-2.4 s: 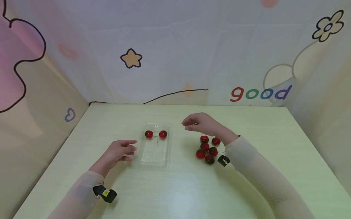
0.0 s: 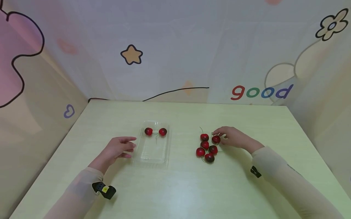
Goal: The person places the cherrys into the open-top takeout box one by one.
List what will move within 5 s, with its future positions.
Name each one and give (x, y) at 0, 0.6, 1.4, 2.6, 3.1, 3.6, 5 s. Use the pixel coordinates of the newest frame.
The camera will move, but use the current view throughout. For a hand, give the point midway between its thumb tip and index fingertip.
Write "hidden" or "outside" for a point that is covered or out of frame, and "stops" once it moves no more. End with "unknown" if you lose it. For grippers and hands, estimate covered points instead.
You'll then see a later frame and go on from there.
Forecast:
red cherry with stem: (216, 139) (216, 139) (216, 138) (211, 131) (203, 130) (193, 130) (163, 129)
right hand: (215, 136) (214, 138) (215, 136) (211, 130) (203, 130) (194, 130) (166, 130)

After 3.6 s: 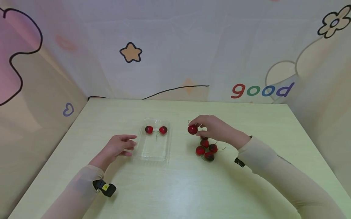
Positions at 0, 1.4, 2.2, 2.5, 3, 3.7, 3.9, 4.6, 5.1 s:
red cherry with stem: (192, 129) (163, 128) (158, 128) (158, 132) (160, 134) (162, 138) stops
right hand: (194, 129) (166, 129) (161, 129) (161, 132) (164, 133) (165, 136) (165, 137) (165, 139) (166, 136)

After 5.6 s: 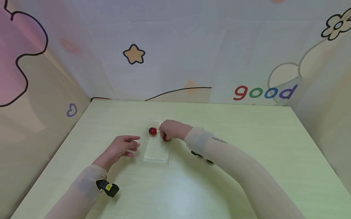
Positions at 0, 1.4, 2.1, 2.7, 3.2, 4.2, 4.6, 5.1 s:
right hand: (168, 136) (183, 128) (195, 131) (206, 143) (209, 153) (210, 159) stops

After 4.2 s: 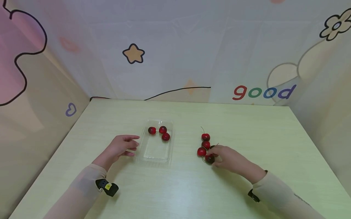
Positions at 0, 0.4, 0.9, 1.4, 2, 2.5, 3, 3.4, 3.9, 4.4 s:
dark red cherry with stem: (210, 159) (210, 159) (211, 159) (212, 155) (204, 148) (193, 143) (183, 139) (176, 136) (165, 135) (159, 136)
right hand: (209, 158) (209, 159) (209, 158) (211, 155) (204, 149) (193, 144) (184, 140) (177, 137) (167, 136) (160, 137)

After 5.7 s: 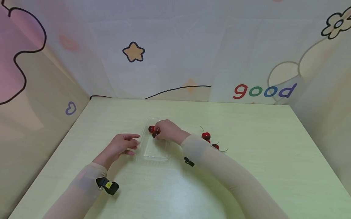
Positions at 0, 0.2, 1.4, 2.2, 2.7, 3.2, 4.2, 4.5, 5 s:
right hand: (159, 134) (158, 134) (157, 135) (157, 134) (157, 133) (158, 129) (173, 127) (181, 127) (195, 130)

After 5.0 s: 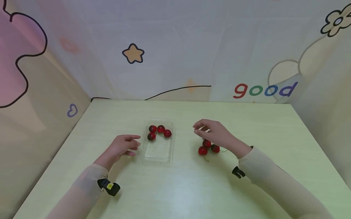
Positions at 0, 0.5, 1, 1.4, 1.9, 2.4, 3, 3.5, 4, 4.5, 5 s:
dark red cherry with stem: (215, 148) (215, 148) (215, 148) (215, 148) (215, 148) (215, 148) (217, 148) (219, 145) (217, 143) (209, 142) (203, 140)
right hand: (196, 130) (206, 137) (214, 144) (216, 146) (216, 146) (214, 147) (215, 148) (217, 145) (215, 143) (208, 142) (203, 140)

